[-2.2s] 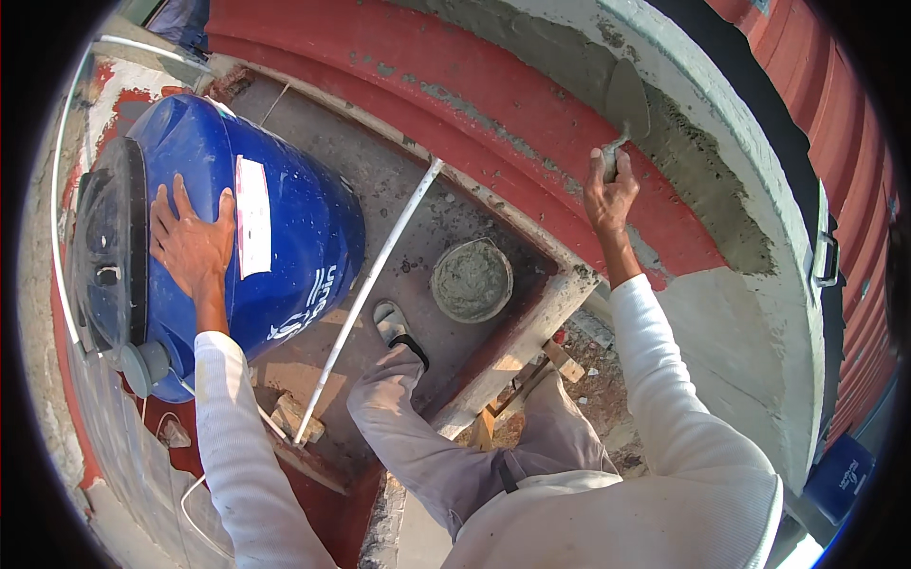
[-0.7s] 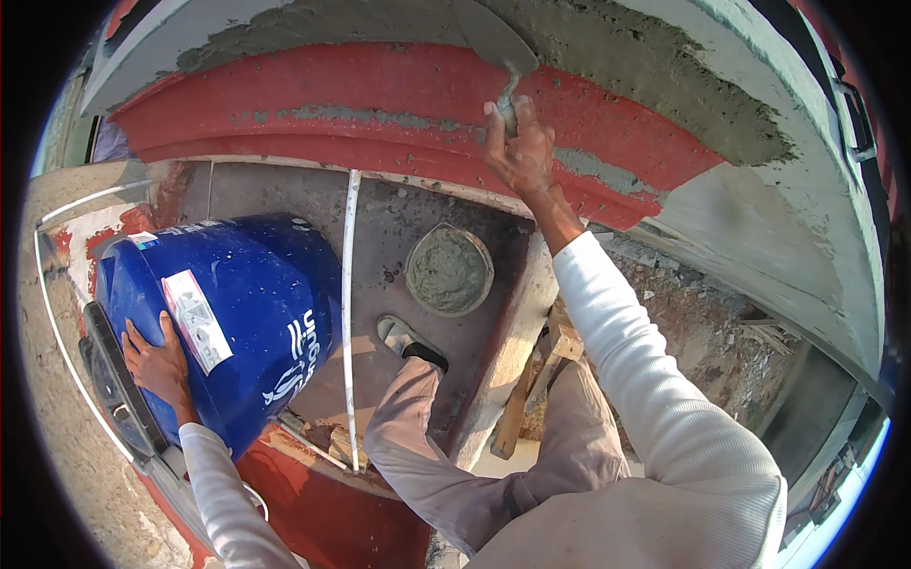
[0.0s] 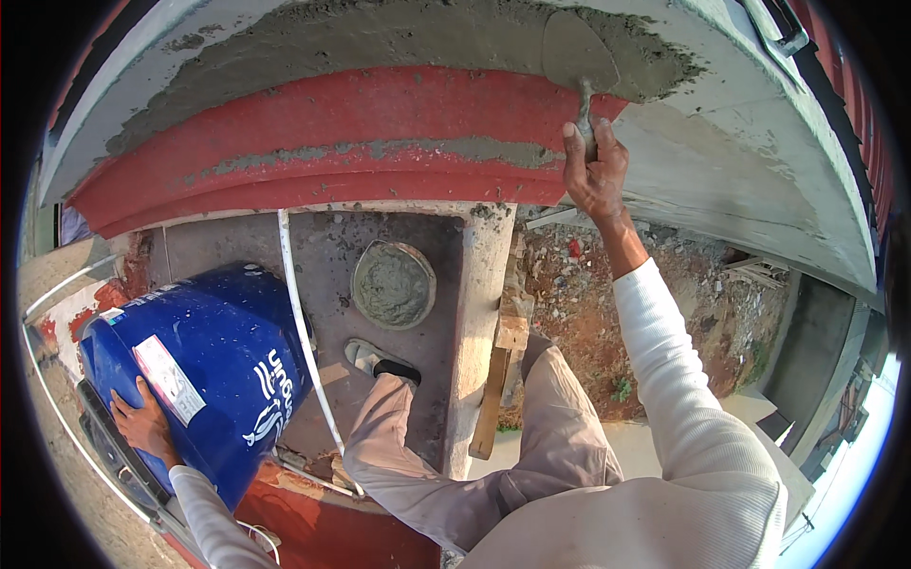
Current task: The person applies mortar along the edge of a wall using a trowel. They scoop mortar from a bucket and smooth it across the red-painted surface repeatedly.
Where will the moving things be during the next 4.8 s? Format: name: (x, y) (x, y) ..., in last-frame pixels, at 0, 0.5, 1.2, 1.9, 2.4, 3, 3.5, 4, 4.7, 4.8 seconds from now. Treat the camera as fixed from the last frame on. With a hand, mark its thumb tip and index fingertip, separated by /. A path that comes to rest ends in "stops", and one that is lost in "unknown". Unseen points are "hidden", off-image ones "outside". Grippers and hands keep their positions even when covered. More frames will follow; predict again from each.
masonry trowel: (582, 68) (633, 128) (701, 99) (717, 148) (495, 279) (506, 267) (518, 264) (492, 253) (428, 322) (423, 319)
right hand: (567, 125)/(576, 124) (634, 172)/(645, 169) (707, 143)/(716, 133) (707, 194)/(712, 192) (515, 307)/(524, 290) (518, 287)/(530, 282) (526, 284)/(540, 279) (506, 280)/(512, 272) (431, 336)/(446, 333) (430, 334)/(445, 331)

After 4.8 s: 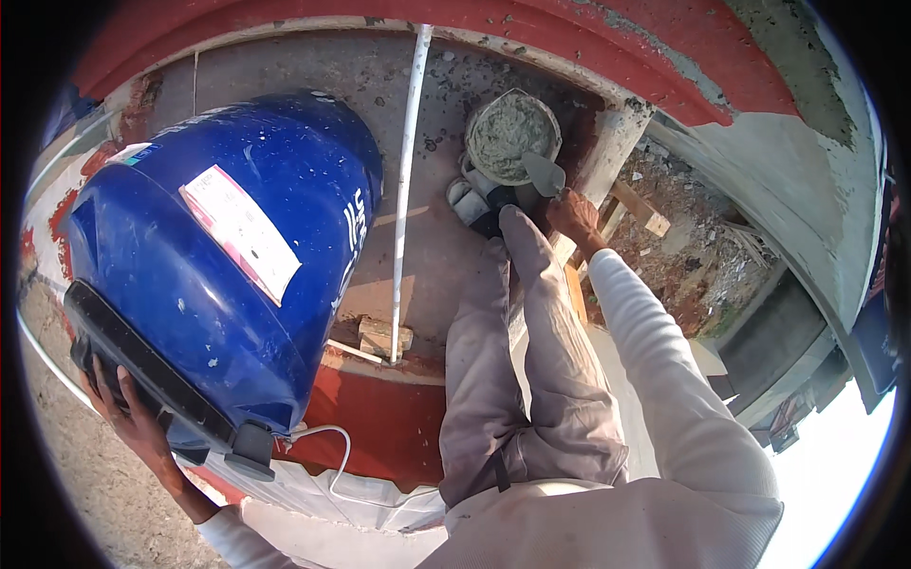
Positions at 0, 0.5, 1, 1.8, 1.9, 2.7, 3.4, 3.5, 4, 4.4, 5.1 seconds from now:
masonry trowel: (547, 181) (541, 141) (525, 149) (530, 160) (533, 156) (196, 2) outside (459, 22) (544, 178) (524, 160) outside
left hand: (115, 366)/(95, 348) (112, 397)/(97, 368) (130, 408)/(106, 376) (101, 391)/(84, 363) (103, 388)/(86, 360) (132, 370)/(107, 352) (147, 394)/(140, 377) (147, 390)/(139, 372) (119, 400)/(106, 373) (125, 395)/(99, 385) (129, 387)/(124, 366)
right hand: (556, 197)/(563, 198) (545, 154)/(548, 149) (531, 174)/(542, 170) (525, 178)/(536, 179) (529, 178)/(540, 177) outside outside (491, 12)/(511, 30) (536, 191)/(547, 192) (518, 177)/(527, 181) (474, 30)/(494, 17)

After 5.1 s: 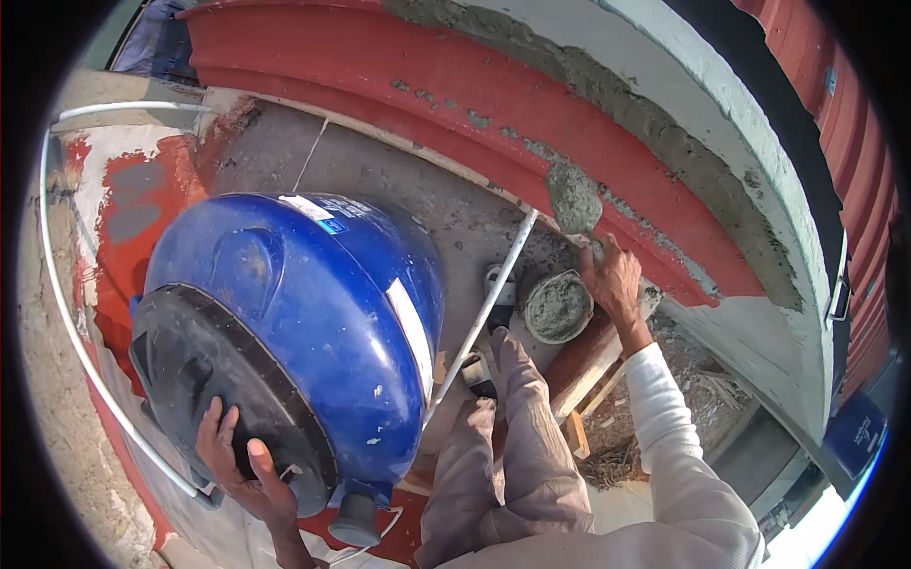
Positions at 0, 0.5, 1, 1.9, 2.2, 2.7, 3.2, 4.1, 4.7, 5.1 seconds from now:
masonry trowel: (578, 212) (297, 105) (557, 249) (549, 307) (580, 318) (608, 208) (373, 72) (487, 164) (360, 27) (430, 32)
left hand: (249, 437)/(228, 408) (259, 438)/(252, 425) (259, 451)/(258, 438) (181, 460)/(147, 441) (216, 439)/(202, 416) (239, 414)/(248, 414) (247, 439)/(246, 432) (256, 450)/(256, 446) (250, 458)/(249, 456) (244, 455)/(241, 451)
right hand: (586, 244)/(598, 236) (335, 86)/(348, 95) (573, 257)/(578, 265) (542, 317)/(548, 321) (574, 331)/(576, 342) (624, 244)/(636, 239) (403, 88)/(413, 73) (508, 182)/(516, 186) (341, 54)/(358, 48) (414, 64)/(430, 60)

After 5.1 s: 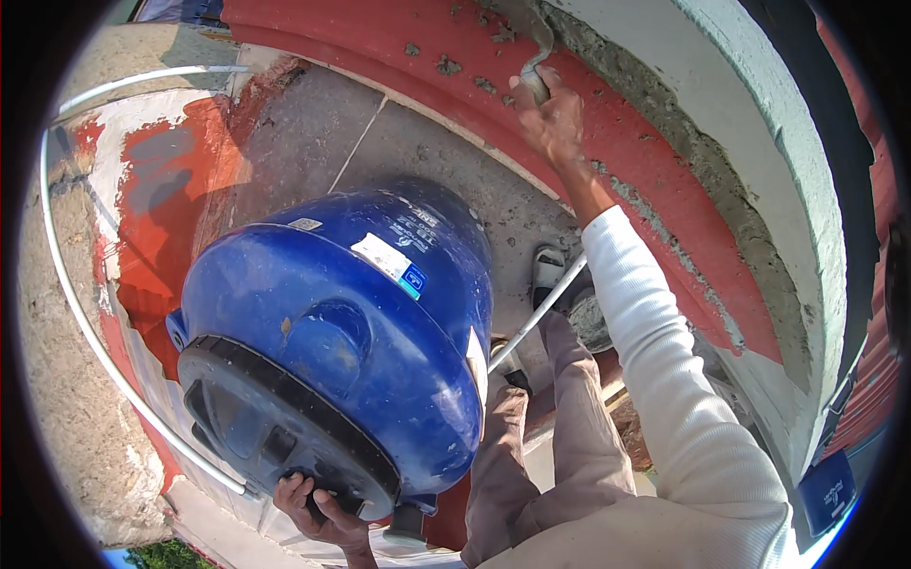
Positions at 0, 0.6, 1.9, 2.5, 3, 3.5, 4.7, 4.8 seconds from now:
masonry trowel: (538, 40) (653, 93) (734, 193) (776, 265) (414, 118) (466, 124) (594, 181) (604, 177)
right hand: (515, 79)/(530, 72) (636, 147)/(645, 138) (699, 232)/(703, 222) (736, 299)/(736, 296) (422, 127)/(426, 143) (474, 132)/(466, 141) (609, 205)/(613, 201) (616, 202)/(621, 197)

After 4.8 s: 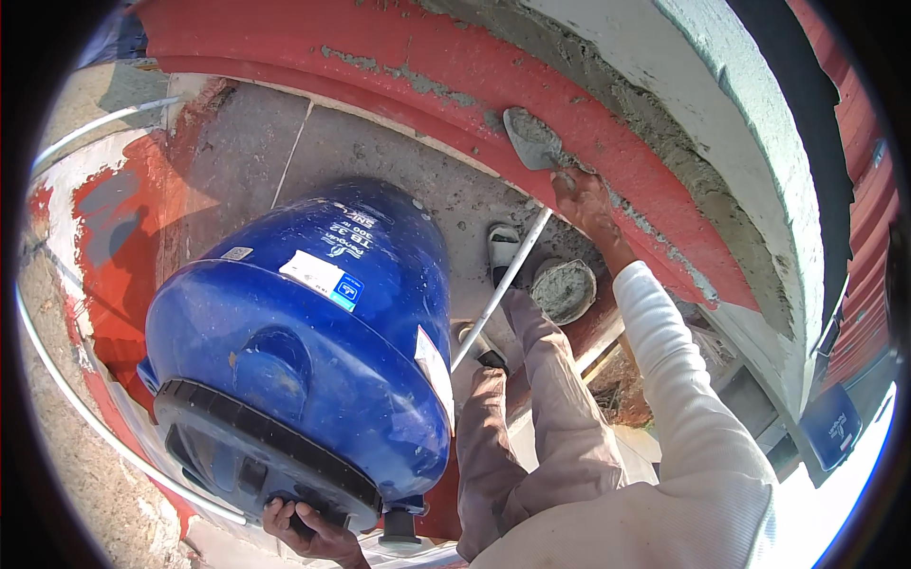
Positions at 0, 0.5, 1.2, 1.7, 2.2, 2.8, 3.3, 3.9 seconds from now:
masonry trowel: (539, 148) (533, 296) (563, 156) (672, 167) (571, 70) (631, 140) (685, 181) (661, 296)
left hand: (295, 502)/(295, 504) (292, 491)/(292, 490) (286, 488)/(285, 483) (280, 494)/(283, 487) (274, 499)/(281, 491) (273, 500)/(256, 481) (267, 493)/(244, 476) (264, 495)/(256, 479)
right hand: (556, 172)/(561, 165) (607, 286)/(609, 273) (559, 223)/(567, 203) (658, 203)/(655, 215) (547, 123)/(561, 121) (601, 175)/(606, 179) (657, 213)/(659, 209) (646, 325)/(648, 323)

